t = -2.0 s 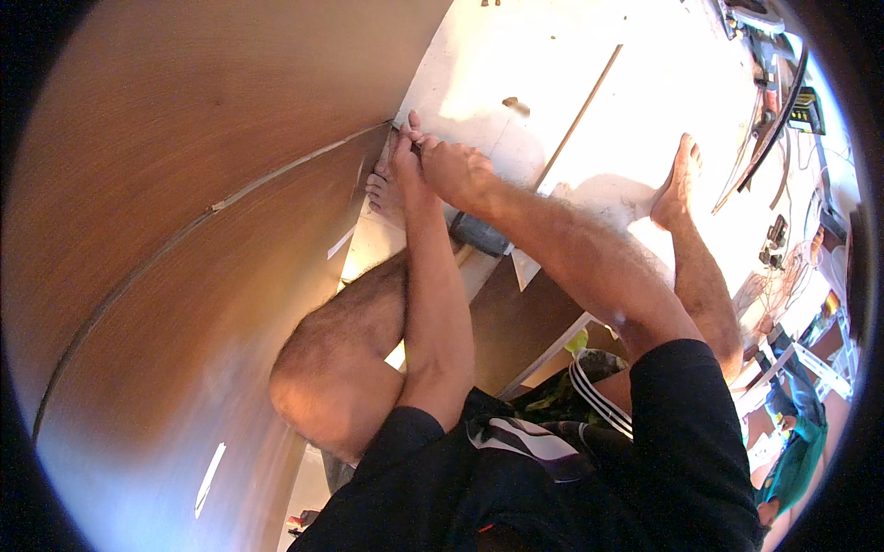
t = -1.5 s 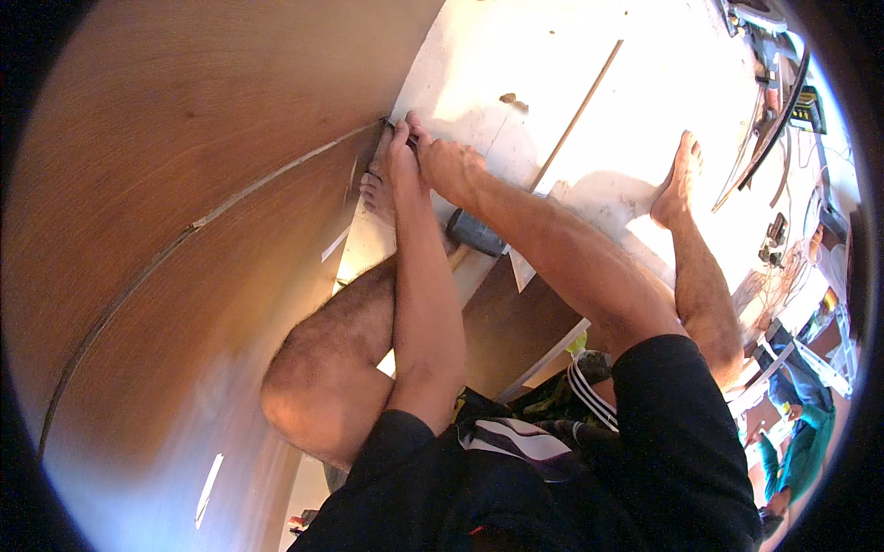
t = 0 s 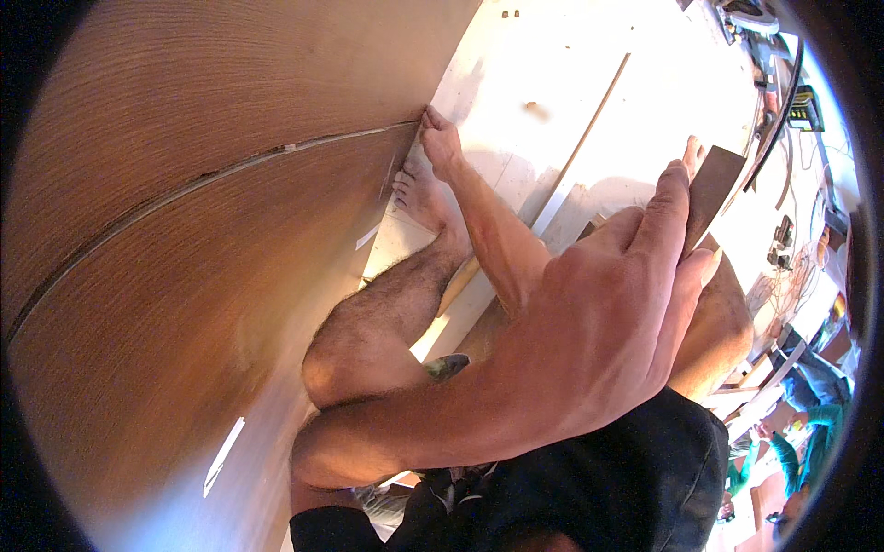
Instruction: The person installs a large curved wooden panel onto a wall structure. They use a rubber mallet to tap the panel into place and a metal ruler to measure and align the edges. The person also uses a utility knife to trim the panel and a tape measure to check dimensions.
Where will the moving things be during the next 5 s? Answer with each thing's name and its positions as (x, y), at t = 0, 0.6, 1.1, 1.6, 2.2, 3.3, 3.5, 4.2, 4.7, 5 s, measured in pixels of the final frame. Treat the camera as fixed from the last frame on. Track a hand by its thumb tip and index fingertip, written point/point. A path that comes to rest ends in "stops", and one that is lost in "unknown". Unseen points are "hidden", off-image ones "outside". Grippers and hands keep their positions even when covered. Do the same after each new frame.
rubber mallet with wooden handle: (456, 286) (456, 286) (461, 182) (419, 185) (431, 172) (436, 166) (414, 205) (431, 154) (497, 140) (507, 164)
short flat metal blade: (707, 200) (700, 254) (672, 249) (681, 230) (681, 208) (694, 211) (685, 205) (682, 207) (697, 218) (685, 227)
left hand: (692, 260)/(650, 160) (682, 298)/(670, 243) (669, 293)/(651, 269) (687, 285)/(654, 276) (692, 266)/(655, 259) (698, 259)/(669, 238) (684, 253)/(654, 239) (684, 264)/(650, 257) (680, 248)/(654, 232) (676, 279)/(652, 259)
right hand: (418, 133)/(417, 111) (464, 198)/(487, 182) (458, 158)/(475, 144) (428, 151)/(428, 152) (434, 143)/(436, 137) (431, 146)/(433, 149) (414, 176)/(417, 178) (435, 137)/(435, 136) (483, 164)/(477, 149) (446, 176)/(443, 160)

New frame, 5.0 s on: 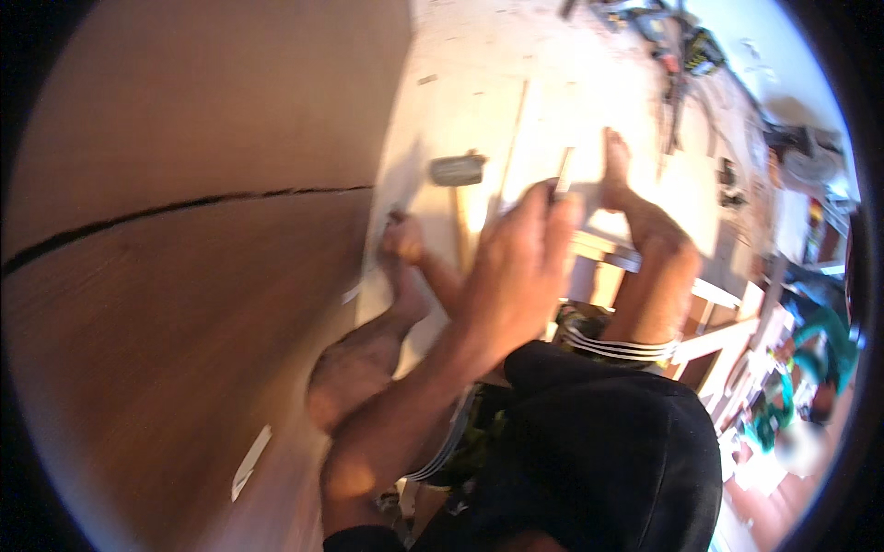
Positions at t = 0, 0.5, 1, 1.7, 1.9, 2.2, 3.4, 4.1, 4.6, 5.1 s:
long metal ruler: hidden hidden hidden (529, 386) (482, 389) (491, 330) hidden hidden hidden hidden
short flat metal blade: (564, 174) (569, 184) (539, 112) (474, 382) (273, 514) hidden hidden hidden hidden hidden
left hand: (566, 206)/(556, 209) (576, 210)/(563, 199) (557, 138)/(548, 155) (420, 417)/(464, 349) (304, 521)/(312, 490) (365, 427)/(348, 416) (433, 386)/(427, 378) (450, 403)/(445, 395) (445, 394)/(439, 385) (453, 397)/(447, 391)
right hand: (411, 228)/(406, 216) (385, 207)/(379, 192) (393, 183)/(386, 177) (523, 343)/(497, 398) (473, 392)/(464, 389) (463, 315)/(446, 324) (462, 263)/(473, 251) (461, 275)/(474, 257) (462, 271)/(476, 258) (470, 280)/(476, 262)

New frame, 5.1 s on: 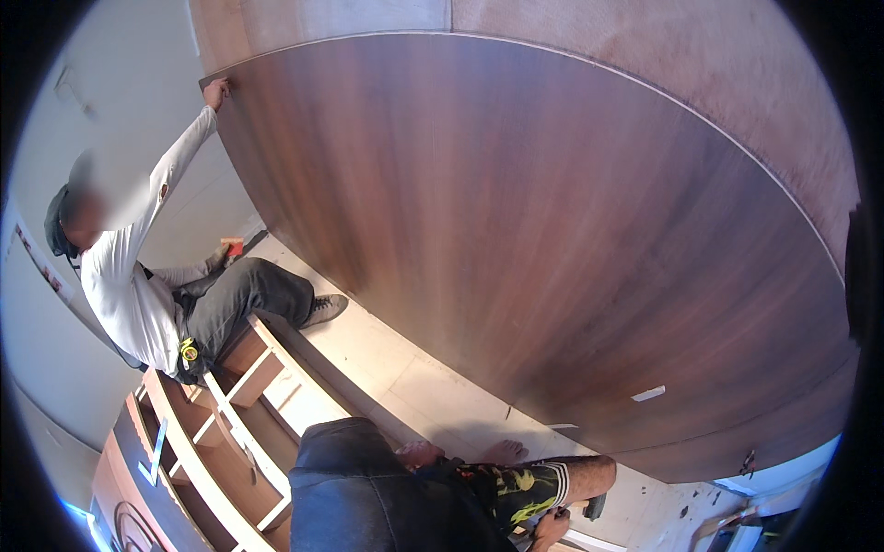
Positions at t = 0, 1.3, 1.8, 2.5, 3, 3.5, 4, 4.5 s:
long metal ruler: hidden (562, 497) (557, 510) (562, 502) (573, 526) (607, 536) outside (588, 526)
left hand: (439, 463)/(440, 457) (460, 496)/(462, 494) (448, 505)/(450, 504) (449, 498)/(451, 496) (451, 500)/(452, 498) (491, 502)/(489, 498) (427, 514)/(417, 513) (453, 517)/(456, 517)
right hand: (557, 507)/(562, 511) (550, 496)/(556, 500) (557, 507)/(566, 506) (553, 505)/(564, 504) (590, 515)/(590, 516) (621, 525)/(615, 522) outside (557, 515)/(547, 514)

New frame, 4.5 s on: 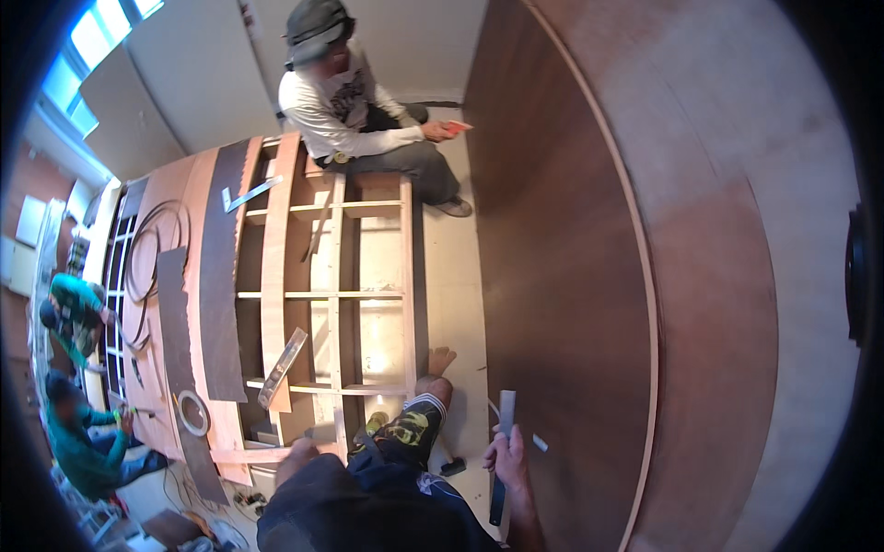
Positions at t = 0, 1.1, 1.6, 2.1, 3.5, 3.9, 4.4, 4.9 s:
long metal ruler: (503, 455) (518, 267) (531, 231) (546, 211) (522, 145) (507, 126) (523, 129) (520, 128)
left hand: (442, 392)/(440, 394) (424, 268)/(423, 271) (474, 171)/(472, 178) (468, 160)/(464, 167) (481, 101)/(475, 107) (447, 109)/(435, 118) (451, 121)/(435, 131) (444, 122)/(429, 130)
right hand: (503, 437)/(499, 433) (510, 244)/(505, 249) (520, 212)/(517, 215) (525, 188)/(523, 192) (517, 143)/(514, 148) (507, 125)/(505, 130) stops

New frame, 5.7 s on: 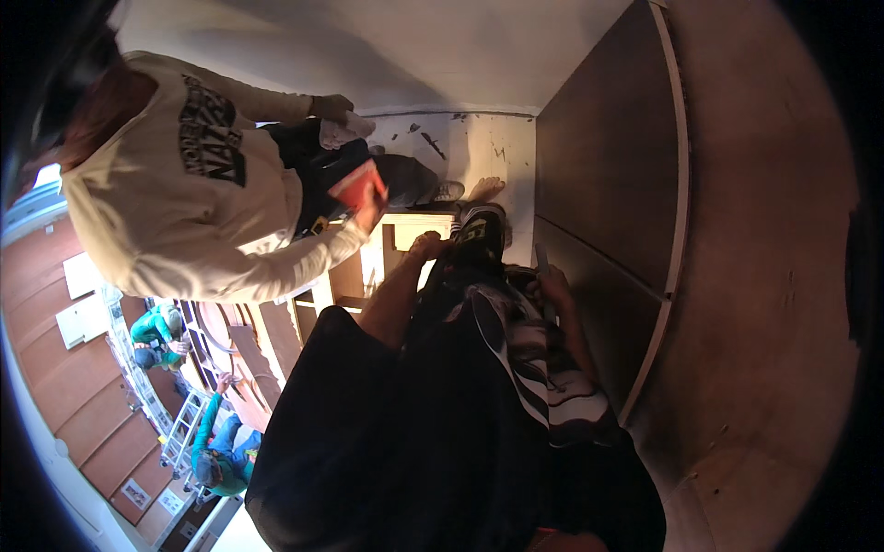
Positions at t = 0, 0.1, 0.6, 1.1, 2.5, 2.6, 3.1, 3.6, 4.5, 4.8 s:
long metal ruler: (546, 283) (531, 275) (506, 245) (498, 190) (502, 212) stops
left hand: (447, 243)/(433, 245) (434, 240)/(423, 240) (520, 123)/(516, 112) (566, 119)/(559, 79) (579, 137)/(569, 109) (580, 137)/(569, 110) (581, 140)/(570, 112) (585, 147)/(572, 117) (586, 139)/(575, 118) (588, 137)/(577, 116)
right hand: (534, 270)/(531, 269) (525, 265)/(520, 263) (504, 207)/(505, 200) (498, 175)/(497, 170) (499, 208)/(503, 202) stops

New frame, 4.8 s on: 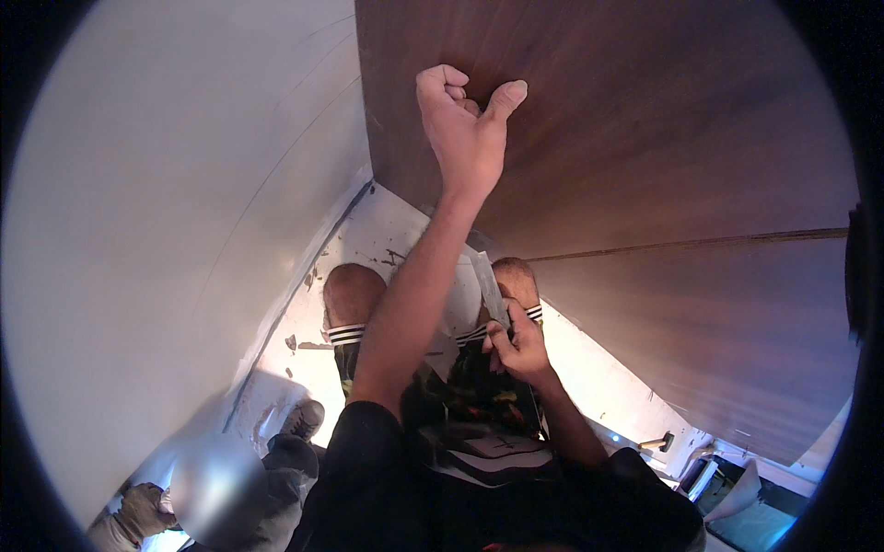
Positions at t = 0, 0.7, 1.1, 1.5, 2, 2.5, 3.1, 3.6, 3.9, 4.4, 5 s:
long metal ruler: (501, 320) (499, 325) (502, 326) (504, 323) (502, 322) (499, 326) (503, 321) (503, 324) (501, 328) (506, 313) (401, 280)
left hand: (519, 85)/(461, 78) (540, 99)/(463, 75) (551, 121)/(482, 100) (539, 128)/(481, 111) (538, 120)/(469, 101) (561, 135)/(491, 105) (546, 120)/(472, 103) (558, 123)/(489, 105) (553, 118)/(488, 100) (472, 199)/(490, 222) (366, 189)/(388, 211)
right hand: (492, 325)/(491, 313) (488, 328)/(488, 311) (489, 326)/(490, 312) (489, 327)/(491, 309) (490, 326)/(491, 313) (486, 328)/(487, 309) (489, 323)/(490, 309) (492, 327)/(493, 312) (488, 327)/(489, 311) (493, 275)/(492, 269) (462, 184)/(485, 143)

